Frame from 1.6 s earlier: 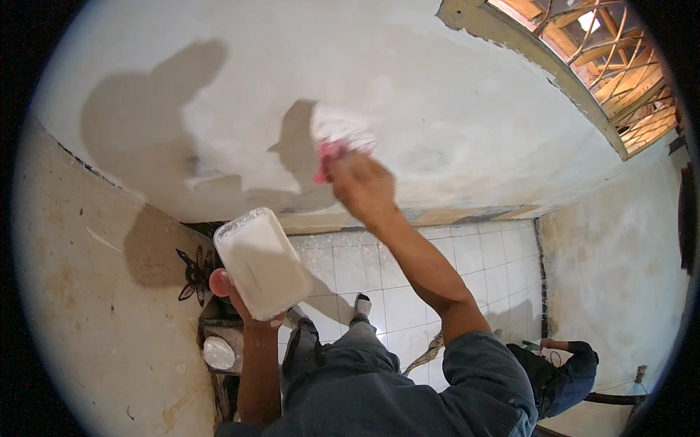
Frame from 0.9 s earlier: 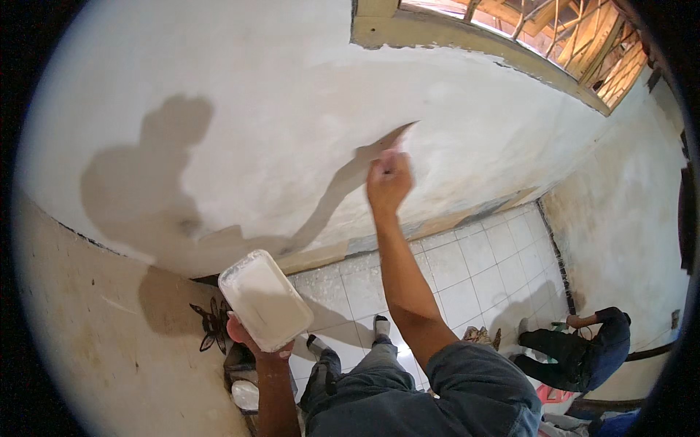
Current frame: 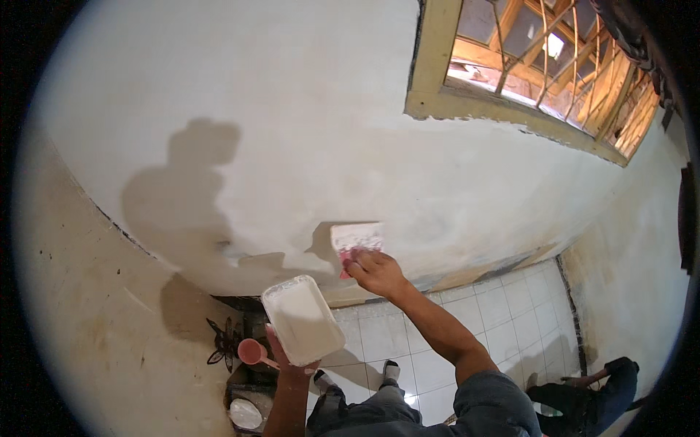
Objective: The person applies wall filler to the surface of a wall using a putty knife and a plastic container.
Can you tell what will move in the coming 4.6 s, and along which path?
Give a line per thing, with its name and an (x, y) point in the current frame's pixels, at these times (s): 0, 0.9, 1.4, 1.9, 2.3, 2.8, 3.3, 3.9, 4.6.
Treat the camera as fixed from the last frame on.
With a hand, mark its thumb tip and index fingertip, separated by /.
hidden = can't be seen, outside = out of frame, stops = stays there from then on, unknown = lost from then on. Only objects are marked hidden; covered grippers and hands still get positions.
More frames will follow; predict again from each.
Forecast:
red plastic putty knife: (357, 243) (417, 295) (371, 308) (366, 310) (397, 292) (444, 284) (473, 246) (478, 187) (465, 235)
rectangular plastic filler container: (303, 320) (326, 311) (353, 309) (367, 315) (367, 304) (401, 305) (411, 318) (397, 322) (401, 332)
left hand: (264, 329)/(291, 308) (290, 315)/(317, 296) (321, 309)/(354, 292) (338, 310)/(364, 297) (335, 306)/(365, 289) (369, 309)/(394, 291) (378, 324)/(400, 302) (363, 336)/(382, 308) (367, 345)/(384, 316)
right hand: (353, 269)/(347, 261) (424, 306)/(426, 300) (383, 299)/(387, 290) (376, 302)/(377, 295) (412, 284)/(407, 281) (462, 283)/(455, 279) (479, 252)/(478, 252) (489, 181)/(484, 179) (470, 241)/(469, 237)

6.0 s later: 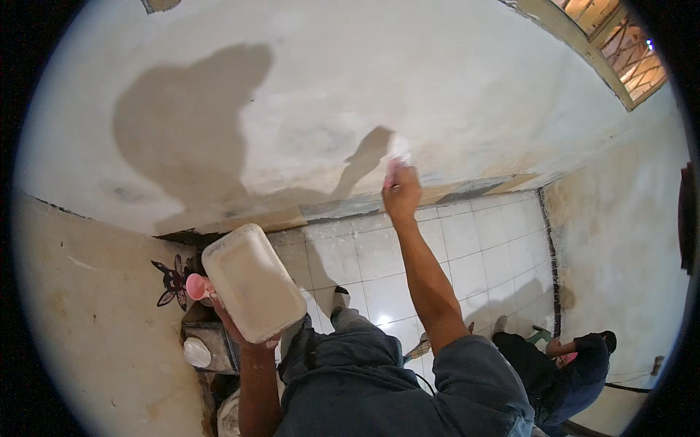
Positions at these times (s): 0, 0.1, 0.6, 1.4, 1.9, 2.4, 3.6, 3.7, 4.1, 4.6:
red plastic putty knife: (397, 158) (434, 138) (385, 130) (380, 89) (432, 71) (452, 130) (474, 111) (439, 99) (461, 131) (365, 98)
rectangular plastic filler container: (254, 283) (257, 280) (253, 275) (271, 267) (268, 269) (272, 264) (266, 262) (269, 259) (272, 256) (265, 260)
left hand: (208, 298)/(233, 264) (210, 296)/(237, 263) (210, 293)/(238, 252) (232, 287)/(253, 248) (221, 281)/(253, 248) (225, 274)/(257, 241) (223, 276)/(248, 241) (223, 276)/(250, 241) (234, 269)/(260, 236) (220, 275)/(250, 243)
right hand: (390, 171)/(393, 171) (413, 155)/(417, 159) (372, 137)/(384, 137) (366, 114)/(371, 106) (400, 94)/(408, 96) (439, 129)/(442, 129) (453, 113)/(456, 116) (421, 118)/(423, 116) (453, 132)/(456, 141) (354, 129)/(359, 133)

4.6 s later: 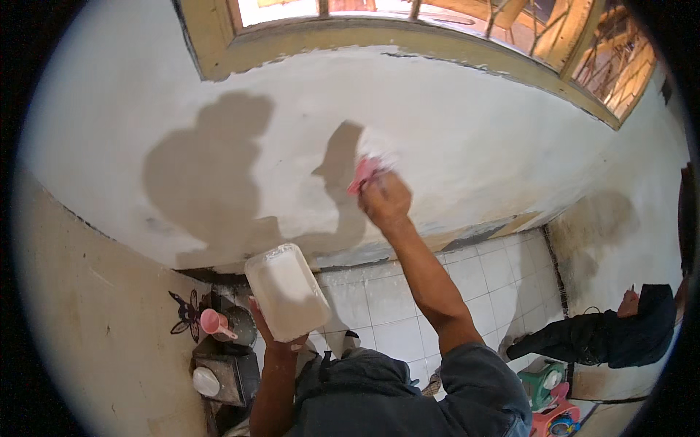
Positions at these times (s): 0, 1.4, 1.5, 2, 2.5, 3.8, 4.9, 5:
red plastic putty knife: (372, 160) (364, 103) (333, 126) (397, 208) (448, 288) (270, 350) (304, 319) (307, 317)
rectangular plastic filler container: (288, 292) (281, 292) (281, 292) (295, 288) (299, 294) (270, 354) (302, 324) (306, 323)
left hand: (248, 302)/(275, 277) (243, 302)/(269, 276) (242, 302)/(268, 276) (257, 296)/(284, 272) (260, 296)/(289, 275) (236, 349)/(264, 336) (266, 322)/(298, 304) (269, 321)/(300, 301)
right hand: (364, 185)/(368, 188) (356, 127)/(359, 124) (332, 154)/(333, 149) (401, 227)/(397, 219) (452, 297)/(454, 292) (273, 347)/(280, 338) (311, 314)/(316, 309) (315, 311)/(316, 306)

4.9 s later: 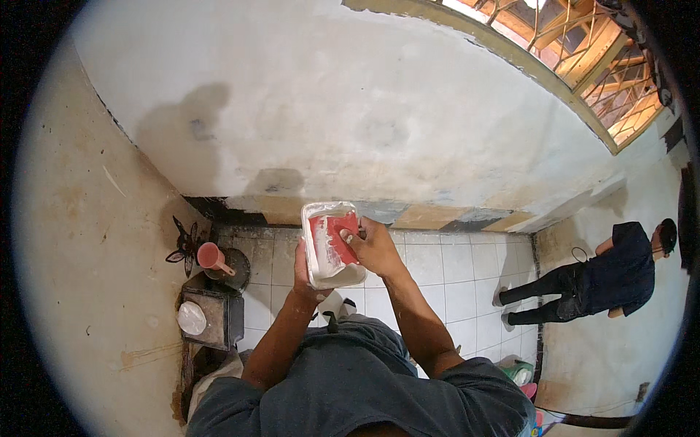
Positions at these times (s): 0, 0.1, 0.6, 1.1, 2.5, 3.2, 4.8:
red plastic putty knife: (335, 239) (340, 237) (365, 221) (370, 219) (366, 173) (376, 195) (311, 191)
rectangular plastic filler container: (332, 245) (337, 243) (339, 239) (338, 239) (276, 273) stops
left hand: (297, 237)/(330, 225) (302, 236)/(333, 223) (304, 238)/(337, 220) (305, 239)/(337, 222) (246, 273)/(266, 260) (246, 283)/(270, 267) (252, 277)/(269, 263)
right hand: (345, 234)/(348, 232) (350, 230)/(349, 228) (382, 210)/(374, 208) (386, 218)/(380, 212) (374, 168)/(372, 167) (369, 200)/(373, 196) (314, 204)/(319, 204)

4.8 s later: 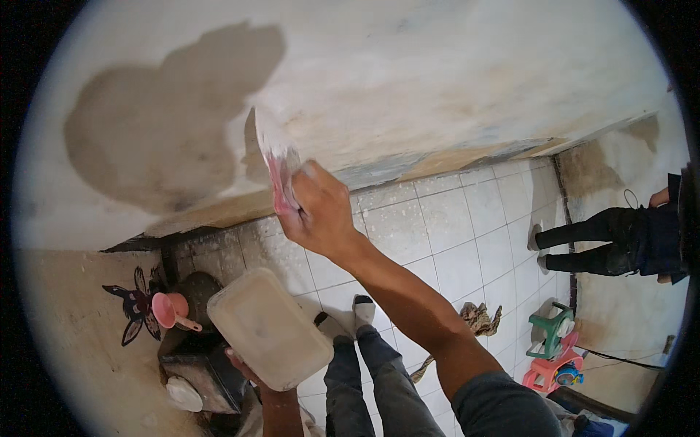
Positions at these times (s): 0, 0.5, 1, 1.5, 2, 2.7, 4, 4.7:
red plastic putty knife: (278, 162) (382, 151) (360, 109) (315, 117) (304, 180) (381, 187) (299, 312) (293, 306)
rectangular plastic filler container: (270, 329) (282, 325) (290, 329) (294, 330) (275, 326) (272, 337) (274, 308) (285, 310)
left hand: (228, 351)/(247, 308) (306, 330)/(272, 324) (244, 353)/(260, 318) (258, 352)/(274, 321) (241, 342)/(261, 314) (235, 357)/(253, 325) (241, 321)/(270, 293) (250, 317)/(281, 290)
right hand: (293, 190)/(302, 189) (379, 174)/(377, 170) (341, 133)/(348, 128) (310, 162)/(303, 158) (337, 189)/(338, 182) (394, 201)/(400, 190) (308, 315)/(314, 300) (301, 308)/(298, 294)

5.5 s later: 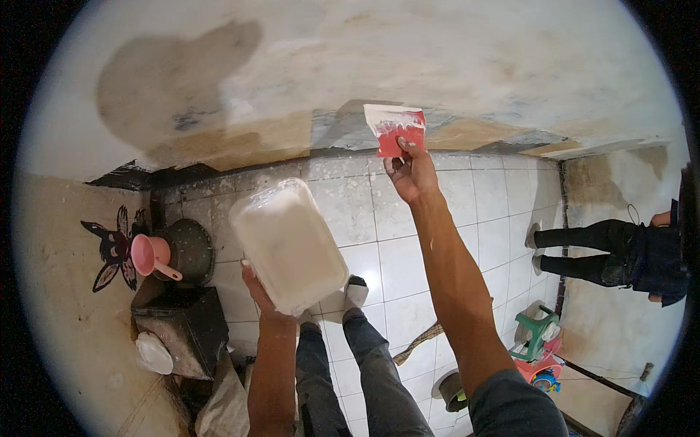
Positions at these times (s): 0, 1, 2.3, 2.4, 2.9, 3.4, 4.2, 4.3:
red plastic putty knife: (396, 128) (384, 122) (497, 88) (482, 115) (407, 93) (448, 94) (447, 127) (482, 124)
rectangular plastic filler container: (289, 247) (294, 258) (310, 248) (310, 249) (311, 252) (338, 231) stops
left hand: (240, 263)/(270, 231) (246, 278)/(272, 246) (259, 261)/(289, 230) (260, 263)/(287, 232) (261, 268)/(287, 237) (290, 243)/(321, 213) (288, 241)/(307, 213) (289, 242)/(309, 213)
right hand: (402, 140)/(402, 136) (387, 127)/(386, 122) (511, 107)/(503, 101) (480, 125)/(479, 119) (395, 107)/(402, 111) (433, 103)/(436, 105) (437, 135)/(440, 136) (476, 126)/(475, 125)

